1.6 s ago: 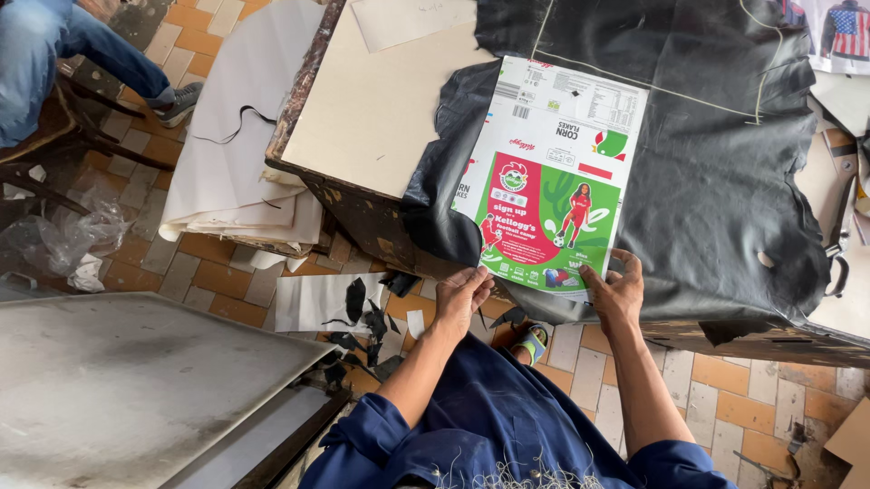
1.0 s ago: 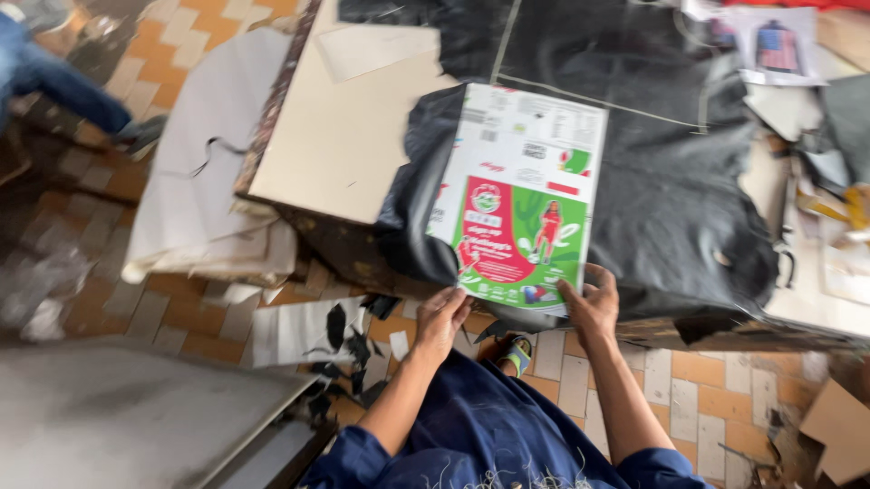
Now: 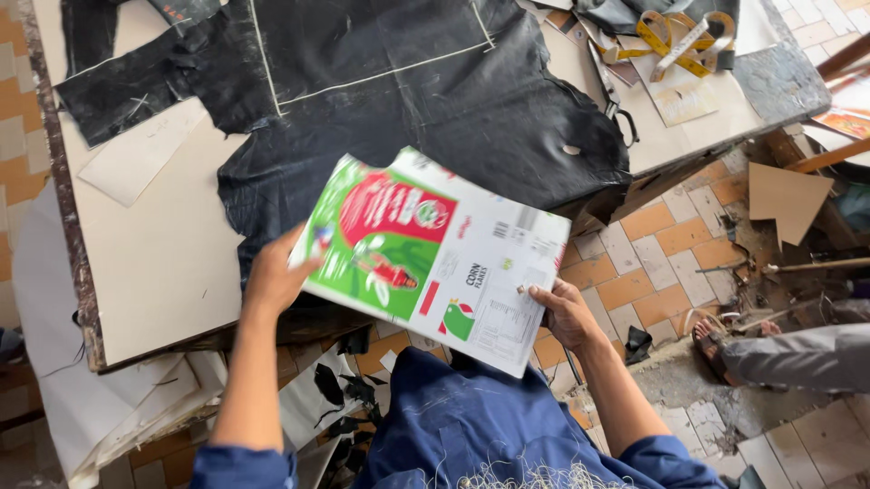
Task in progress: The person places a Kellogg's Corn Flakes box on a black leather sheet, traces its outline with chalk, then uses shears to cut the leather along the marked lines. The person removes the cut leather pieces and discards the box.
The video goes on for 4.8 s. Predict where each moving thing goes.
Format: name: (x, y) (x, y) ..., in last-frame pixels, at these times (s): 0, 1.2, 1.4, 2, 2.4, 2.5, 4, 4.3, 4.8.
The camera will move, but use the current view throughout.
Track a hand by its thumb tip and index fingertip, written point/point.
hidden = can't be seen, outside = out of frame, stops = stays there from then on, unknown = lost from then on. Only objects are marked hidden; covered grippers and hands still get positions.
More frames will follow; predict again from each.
Corn Flakes box cardboard template: (432, 261) (498, 166) (530, 158) (522, 151) (522, 151) (522, 151) (522, 151) (507, 160) (470, 179)
large black leather sheet: (401, 102) (401, 102) (430, 99) (436, 131) (428, 133) (426, 132) (414, 111) (415, 103) (415, 103)
left hand: (323, 260)/(313, 221) (463, 253)/(469, 260) (436, 276)/(438, 276) (434, 276)/(433, 287) (424, 282)/(431, 291) (425, 285)/(432, 292) (426, 269)/(408, 259) (407, 267)/(403, 273) (402, 250)/(383, 233)
right hand: (536, 286)/(525, 282) (578, 222)/(559, 221) (586, 242)/(571, 237) (620, 260)/(621, 255) (618, 257)/(627, 259) (622, 259)/(632, 262) (571, 255)/(565, 259) (538, 233)/(533, 241) (564, 155)/(567, 153)

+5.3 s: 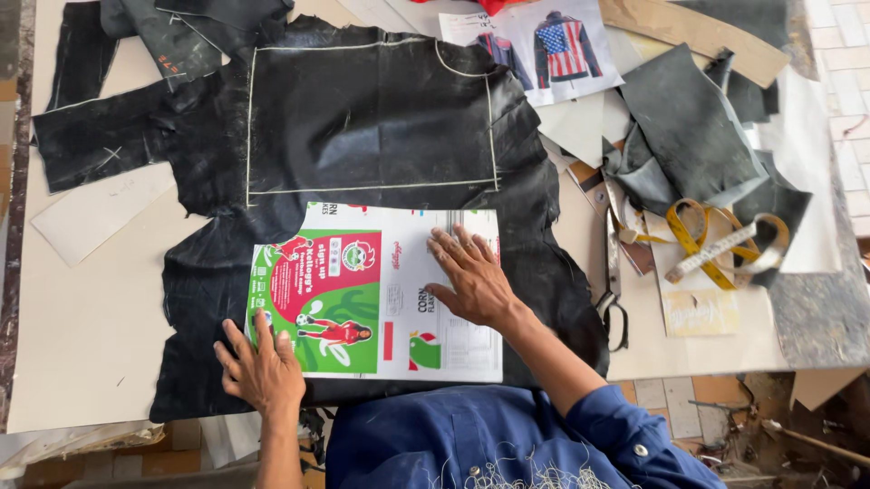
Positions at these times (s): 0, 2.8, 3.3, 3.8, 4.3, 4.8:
Corn Flakes box cardboard template: (381, 292) (479, 305) (479, 305) (485, 292) (444, 313) (433, 297)
large black leather sheet: (374, 201) (374, 201) (481, 212) (453, 206) (476, 208) (476, 208)
left hand: (288, 332)/(262, 310) (397, 218)/(374, 218) (299, 236)/(283, 237) (284, 250)/(277, 254) (373, 301)/(353, 260) (362, 285)/(334, 242)
right hand: (428, 288)/(433, 240) outside (675, 336)/(729, 334) (559, 339)/(591, 307) (535, 351)/(566, 317) (508, 341)/(542, 304)

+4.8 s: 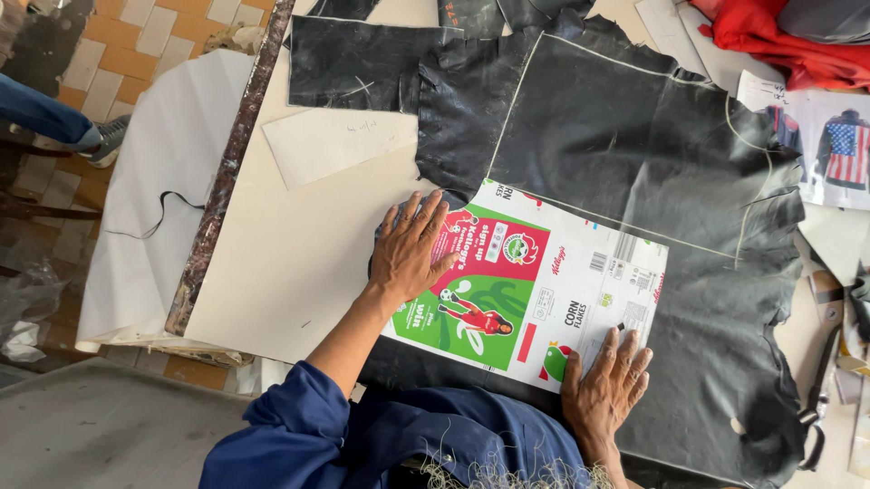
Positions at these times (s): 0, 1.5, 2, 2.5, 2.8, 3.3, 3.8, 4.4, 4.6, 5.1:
Corn Flakes box cardboard template: (530, 285) (538, 286) (543, 289) (539, 287) (539, 281) (554, 285) (551, 284) (518, 290) (513, 288) (525, 284)
large black leather sheet: (605, 224) (605, 224) (605, 224) (605, 224) (605, 224) (559, 199) (564, 206) (582, 217) stops
left hand: (458, 250)/(443, 199) (428, 256)/(421, 217) (419, 256)/(414, 225) (413, 263)/(414, 233) (414, 267)/(418, 230) (399, 266)/(370, 249) (383, 253)/(363, 240) (408, 263)/(412, 229) stops
right hand: (575, 351)/(619, 327) (630, 352)/(651, 331) (636, 362)/(657, 351) (638, 357)/(658, 342) (641, 348)/(662, 339) (658, 361)/(668, 345) (653, 360)/(659, 345) (617, 361)/(634, 346) (606, 360)/(625, 343) (609, 353)/(630, 337)

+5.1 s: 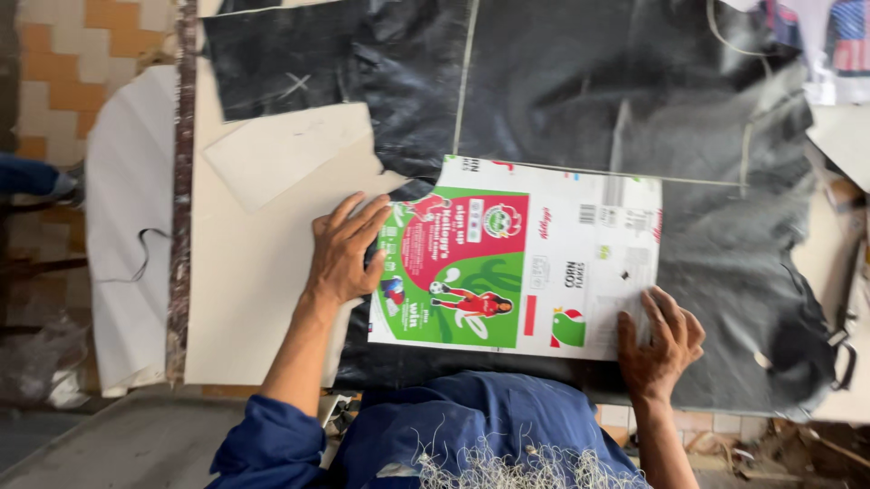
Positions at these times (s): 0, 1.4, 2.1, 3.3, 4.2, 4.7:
Corn Flakes box cardboard template: (519, 258) (521, 261) (517, 262) (511, 248) (506, 243) (514, 236)
left hand: (381, 253)/(386, 210) (380, 256)/(380, 206) (380, 252)/(378, 204) (375, 327)/(361, 304) (375, 327)/(362, 304) (408, 283)/(371, 289)
right hand: (622, 314)/(643, 294) (625, 318)/(643, 304) (621, 313)/(640, 298) (612, 291)/(629, 276) (606, 286)/(625, 263) (618, 333)/(632, 273)

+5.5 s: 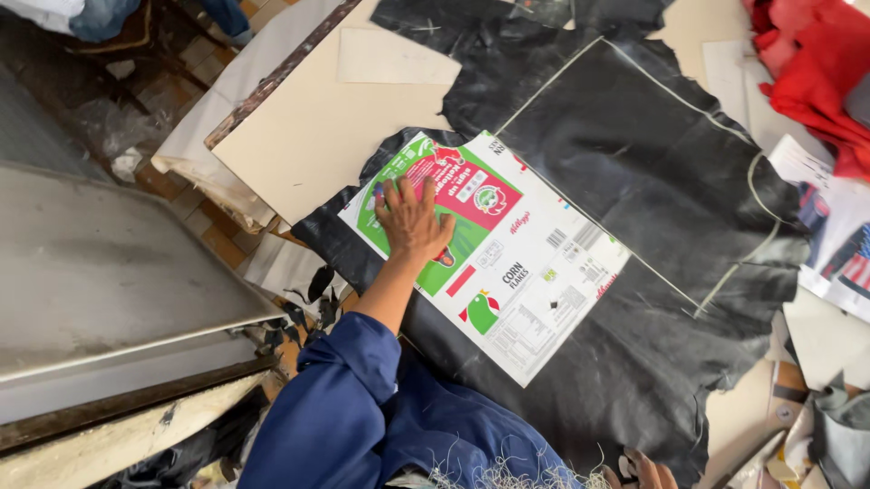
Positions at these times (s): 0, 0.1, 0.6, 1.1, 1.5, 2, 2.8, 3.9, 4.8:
small piece of chalk: hidden hidden hidden outside (712, 379) (641, 250) (459, 143) (505, 198) (419, 155)
left hand: (447, 218)/(425, 180) (447, 217)/(427, 181) (469, 206)/(449, 162) (462, 199)/(444, 156) (446, 216)/(423, 176) (440, 222)/(416, 183) (435, 221)/(412, 181) (436, 218)/(411, 180) (429, 215)/(403, 175)
right hand: (605, 458)/(630, 448) (599, 451)/(623, 449) outside outside (736, 418)/(766, 427) (623, 263)/(641, 248) (464, 147)/(463, 141) (505, 200)/(511, 190) (426, 157)/(422, 152)

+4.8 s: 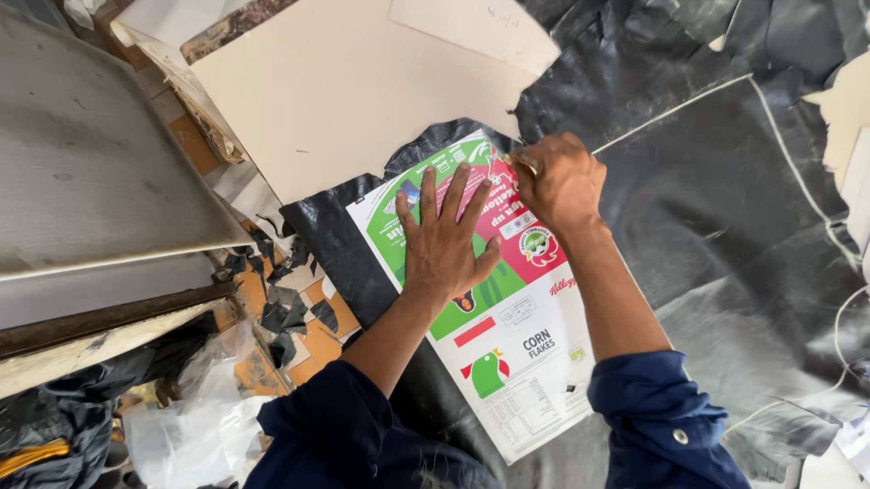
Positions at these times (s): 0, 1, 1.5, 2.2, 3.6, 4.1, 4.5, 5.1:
small piece of chalk: (510, 160) (414, 165) (335, 201) (557, 121) (669, 327) (678, 383) (672, 391) (532, 454)
left hand: (493, 240)/(483, 181) (491, 239)/(468, 199) (494, 224)/(476, 164) (486, 230)/(473, 175) (510, 241)/(510, 189) (513, 241)/(512, 188) (516, 239)/(516, 187) (507, 232)/(503, 181)
right hand: (518, 166)/(516, 158) (432, 167)/(424, 152) (350, 196)/(339, 194) (568, 138)/(575, 124) (675, 334)/(682, 328) (680, 392)/(684, 386) (669, 400)/(674, 393) (533, 463)/(537, 452)

